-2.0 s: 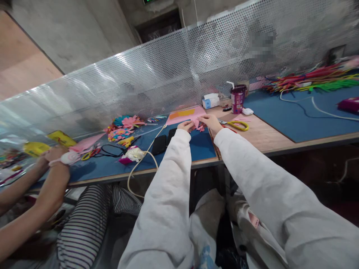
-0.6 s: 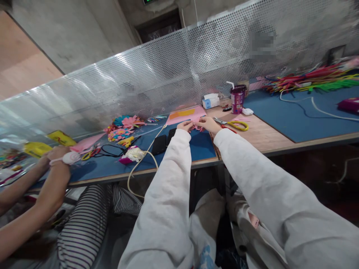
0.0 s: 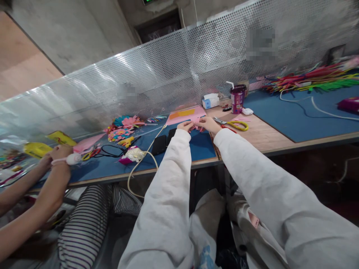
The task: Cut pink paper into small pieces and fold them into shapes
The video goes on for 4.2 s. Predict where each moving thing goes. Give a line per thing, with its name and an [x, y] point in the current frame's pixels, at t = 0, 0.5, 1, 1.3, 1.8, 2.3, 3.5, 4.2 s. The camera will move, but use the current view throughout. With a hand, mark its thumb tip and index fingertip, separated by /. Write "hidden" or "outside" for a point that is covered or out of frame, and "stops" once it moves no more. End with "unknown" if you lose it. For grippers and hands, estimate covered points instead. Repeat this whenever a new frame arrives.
right hand: [193, 124]/[198, 125] [192, 125]/[199, 125] [192, 125]/[199, 125] [192, 125]/[199, 125] [193, 128]/[198, 125] [195, 131]/[198, 126] [195, 132]/[197, 132] [193, 126]/[197, 127]

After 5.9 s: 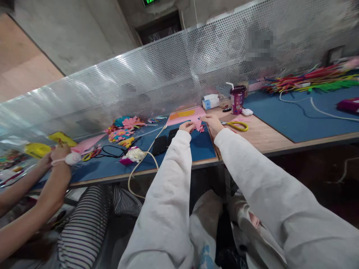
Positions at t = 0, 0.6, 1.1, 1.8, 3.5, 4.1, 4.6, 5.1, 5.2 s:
small pink paper piece: [197, 122] [195, 122] [195, 122] [199, 125] [195, 124] [195, 124] [198, 126] [204, 132] [202, 130]
scissors with red and yellow handles: [231, 125] [231, 125] [231, 125] [231, 125] hidden [226, 125] [217, 123] [209, 121] [207, 122]
left hand: [197, 124]/[195, 124] [193, 122]/[192, 122] [195, 122]/[192, 123] [200, 126]/[197, 129] [197, 126]/[194, 125] [199, 127]/[195, 126] [201, 128]/[198, 127] [205, 135]/[204, 131] [205, 133]/[204, 130]

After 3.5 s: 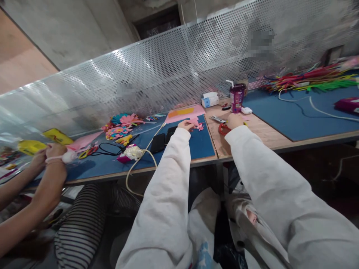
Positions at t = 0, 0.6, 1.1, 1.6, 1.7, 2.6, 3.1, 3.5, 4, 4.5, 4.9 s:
small pink paper piece: [194, 122] [194, 122] [197, 124] [202, 130] [201, 129] [201, 128] [201, 128] [201, 128] [202, 128] [190, 119] [186, 120]
scissors with red and yellow handles: hidden [225, 123] [216, 121] [208, 119] [206, 120] [207, 124] [208, 120] [206, 118] [205, 119] [217, 117] [212, 119]
left hand: [196, 124]/[193, 123] [198, 125]/[194, 124] [200, 126]/[197, 125] [204, 133]/[203, 129] [204, 132]/[203, 128] [203, 131]/[201, 128] [204, 130]/[202, 128] [204, 129]/[203, 127] [205, 129]/[203, 128] [191, 121]/[188, 121] [187, 118]/[184, 119]

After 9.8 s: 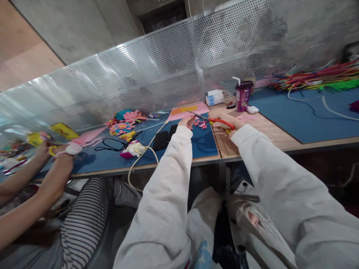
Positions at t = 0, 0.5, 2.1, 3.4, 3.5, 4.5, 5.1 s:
small pink paper piece: [190, 117] [190, 116] [190, 116] [192, 119] [193, 119] [201, 122] [203, 124]
scissors with red and yellow handles: [214, 121] [214, 122] [220, 123] [227, 123] [224, 124] [231, 124] [231, 124]
left hand: [192, 117]/[190, 113] [192, 117]/[191, 115] [185, 118]/[189, 113] [189, 120]/[192, 118] [190, 119]/[191, 119] [202, 123]/[199, 123] [203, 120]/[204, 122]
right hand: [211, 128]/[217, 128] [211, 129]/[218, 128] [217, 120]/[218, 120] [213, 127]/[213, 127] [218, 120]/[218, 120] [206, 127]/[205, 123] [206, 125]/[206, 125]

